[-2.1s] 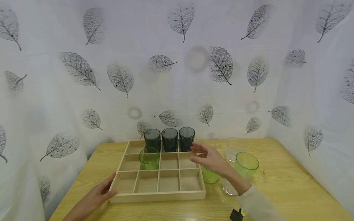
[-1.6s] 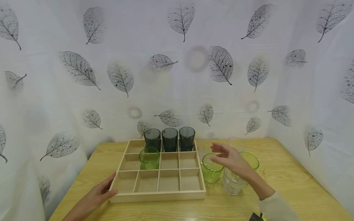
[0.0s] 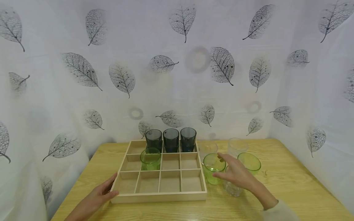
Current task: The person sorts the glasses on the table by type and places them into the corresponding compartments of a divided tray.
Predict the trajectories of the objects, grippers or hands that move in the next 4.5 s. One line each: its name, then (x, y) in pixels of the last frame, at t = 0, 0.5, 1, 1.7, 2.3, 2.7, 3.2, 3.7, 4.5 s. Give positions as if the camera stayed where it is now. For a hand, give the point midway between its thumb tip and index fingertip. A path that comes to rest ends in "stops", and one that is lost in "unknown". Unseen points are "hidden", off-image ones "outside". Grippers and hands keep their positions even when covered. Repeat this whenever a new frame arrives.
green glass: (213, 168) (215, 162) (207, 162) (188, 159) (174, 154) (171, 153) (171, 155) (171, 158) (171, 158)
right hand: (215, 164) (216, 157) (207, 157) (188, 152) (173, 147) (169, 146) (171, 149) (171, 155) (187, 151)

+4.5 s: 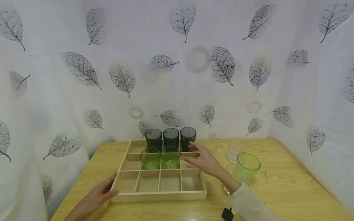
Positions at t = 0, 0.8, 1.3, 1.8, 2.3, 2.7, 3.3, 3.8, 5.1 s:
green glass: (247, 167) (247, 167) (247, 167) (247, 167) (247, 167) (247, 167) (248, 168) (253, 159) (233, 149)
right hand: (186, 150) (220, 150) (239, 150) (255, 154) (253, 161) (252, 162) (252, 162) (258, 153) (237, 142)

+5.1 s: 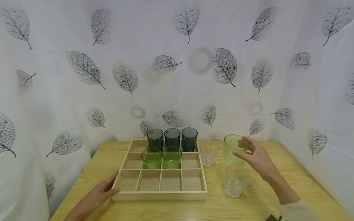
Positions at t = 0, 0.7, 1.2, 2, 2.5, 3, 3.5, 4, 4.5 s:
green glass: (235, 149) (209, 151) (195, 152) (192, 153) (192, 155) stops
right hand: (238, 143) (211, 145) (196, 146) (193, 150) (192, 153) (191, 157) (195, 157) (204, 159) (222, 160)

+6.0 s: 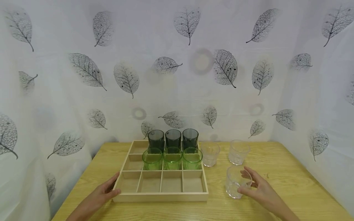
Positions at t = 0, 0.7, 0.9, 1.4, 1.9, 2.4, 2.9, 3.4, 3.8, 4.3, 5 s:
clear glass: (238, 182) (237, 181) (234, 180) (224, 176) (208, 174) (193, 173) (176, 173) (160, 173) (151, 172) (150, 176) (150, 179)
right hand: (241, 177) (238, 175) (235, 173) (224, 168) (209, 166) (193, 167) (176, 166) (160, 167) (152, 166) (150, 171) (151, 178)

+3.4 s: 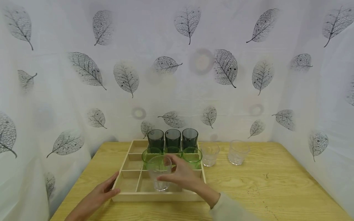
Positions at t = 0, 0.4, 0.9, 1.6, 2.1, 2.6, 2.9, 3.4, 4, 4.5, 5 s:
clear glass: (160, 173) (151, 171) (149, 176) (150, 179) stops
right hand: (160, 167) (151, 165) (149, 171) (151, 178) (160, 173) (180, 170) (191, 169) (209, 165) (234, 163) (247, 162) (249, 157)

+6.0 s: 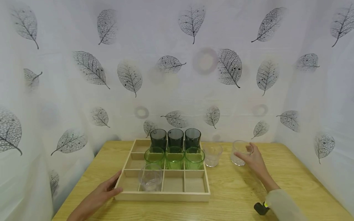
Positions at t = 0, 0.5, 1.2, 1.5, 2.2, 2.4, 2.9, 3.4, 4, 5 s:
clear glass: (241, 153) (241, 153) (245, 159) (247, 163) (251, 171) (250, 174) (242, 174) (229, 173) (208, 173) (180, 174)
right hand: (243, 147) (244, 148) (247, 153) (248, 156) (251, 164) (251, 166) (241, 167) (227, 166) (207, 166) (179, 167)

